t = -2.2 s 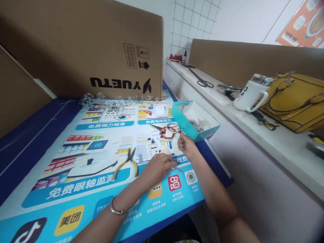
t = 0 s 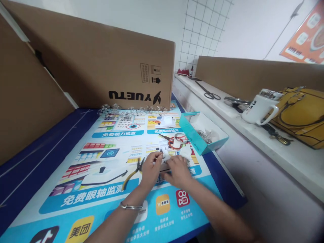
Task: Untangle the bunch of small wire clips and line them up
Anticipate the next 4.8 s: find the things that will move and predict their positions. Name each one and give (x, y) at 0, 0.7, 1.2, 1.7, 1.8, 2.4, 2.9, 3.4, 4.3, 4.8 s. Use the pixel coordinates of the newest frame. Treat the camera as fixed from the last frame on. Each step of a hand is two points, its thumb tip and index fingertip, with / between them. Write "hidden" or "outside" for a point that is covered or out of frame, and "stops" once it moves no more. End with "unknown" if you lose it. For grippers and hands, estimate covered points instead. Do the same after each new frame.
small bunch of loose silver wire pieces: (186, 161) (191, 162) (194, 162) (194, 162) (194, 162) (194, 162) (194, 162) (194, 162) (194, 162) hidden
left hand: (161, 156)/(163, 154) (160, 157)/(161, 156) (159, 157)/(162, 156) (124, 153)/(125, 147) (115, 160)/(115, 153) (116, 176)/(112, 163) (116, 178)/(111, 165) (116, 176)/(111, 165) (55, 203)/(61, 189) outside
right hand: (165, 173)/(168, 165) (185, 156)/(183, 156) (177, 150)/(173, 149) (154, 169)/(152, 163) (154, 170)/(151, 162) (157, 174)/(153, 166) (156, 177)/(153, 166) (160, 174)/(156, 164) (128, 195)/(126, 178) (110, 196)/(109, 181)

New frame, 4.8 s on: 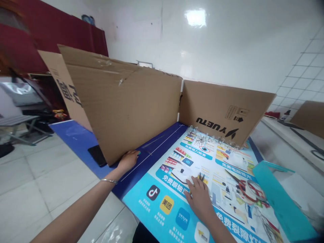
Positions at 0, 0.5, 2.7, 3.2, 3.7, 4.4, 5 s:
small green plastic piece: (150, 152) (161, 151) (176, 139) stops
bundle of long straight wires: (154, 140) (154, 140) hidden hidden (162, 131) (178, 128) (188, 142)
left hand: (139, 156)/(142, 153) (161, 149)/(162, 150) unknown

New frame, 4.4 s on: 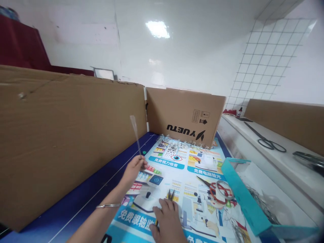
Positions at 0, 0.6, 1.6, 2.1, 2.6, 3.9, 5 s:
bundle of long straight wires: (138, 142) (150, 158) (141, 165) (143, 167) (144, 172) (161, 167) (130, 156)
left hand: (144, 159)/(145, 160) (158, 179)/(160, 179) (158, 187)/(160, 185) (157, 185)/(158, 183) (156, 184)/(157, 182) (160, 185)/(164, 185) (133, 162)/(134, 162)
right hand: (150, 227)/(153, 209) (151, 227)/(153, 215) (165, 204)/(164, 209) (168, 203)/(168, 208) (167, 202)/(170, 207) (163, 206)/(161, 209) (159, 209)/(156, 215)

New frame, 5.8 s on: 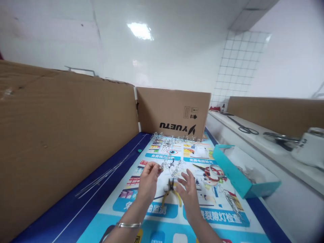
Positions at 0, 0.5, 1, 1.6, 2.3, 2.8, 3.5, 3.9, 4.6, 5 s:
tangled bunch of small wire clips: (170, 167) (177, 175) (178, 177) (182, 178) (190, 171) (185, 178) (178, 180) stops
left hand: (158, 165)/(158, 165) (165, 175)/(163, 176) (165, 177)/(163, 176) (169, 178)/(168, 178) (162, 174)/(161, 174) (173, 195)/(170, 167) (174, 186)/(170, 170) (168, 181)/(169, 172) (163, 174)/(163, 170) (167, 183)/(165, 178)
right hand: (179, 183)/(188, 171) (180, 189)/(196, 169) (178, 192)/(194, 170) (181, 189)/(197, 167) (202, 172)/(192, 172) (200, 174)/(189, 172) (192, 178)/(189, 169) (187, 180)/(186, 172) (187, 180)/(185, 177) (189, 179)/(188, 174)

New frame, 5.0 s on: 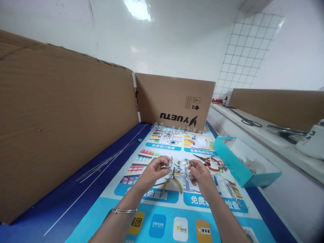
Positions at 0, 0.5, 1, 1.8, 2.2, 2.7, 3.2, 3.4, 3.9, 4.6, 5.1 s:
tangled bunch of small wire clips: (179, 168) (178, 170) (180, 171) (179, 172) (180, 174) (180, 172) stops
left hand: (170, 171)/(167, 166) (170, 170)/(167, 169) (170, 173)/(168, 174) (169, 175)/(168, 175) (176, 179)/(177, 181) (173, 174)/(171, 174) (174, 176)/(173, 175) (171, 173)/(168, 173) stops
right hand: (192, 167)/(191, 163) (192, 170)/(189, 164) (193, 174)/(193, 168) (189, 173)/(190, 167) (187, 175)/(186, 170) (188, 174)/(191, 170) (186, 175)/(188, 170) (189, 173)/(190, 170) stops

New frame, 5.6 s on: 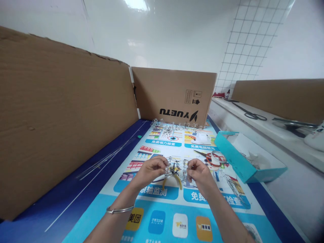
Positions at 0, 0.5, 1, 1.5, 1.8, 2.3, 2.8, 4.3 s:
right hand: (188, 171)/(190, 168) (188, 171)/(190, 167) (186, 171)/(189, 167) (191, 170)/(192, 166) (191, 172)/(192, 167) (190, 173)/(192, 169) (191, 173)/(193, 169) (188, 172)/(187, 161)

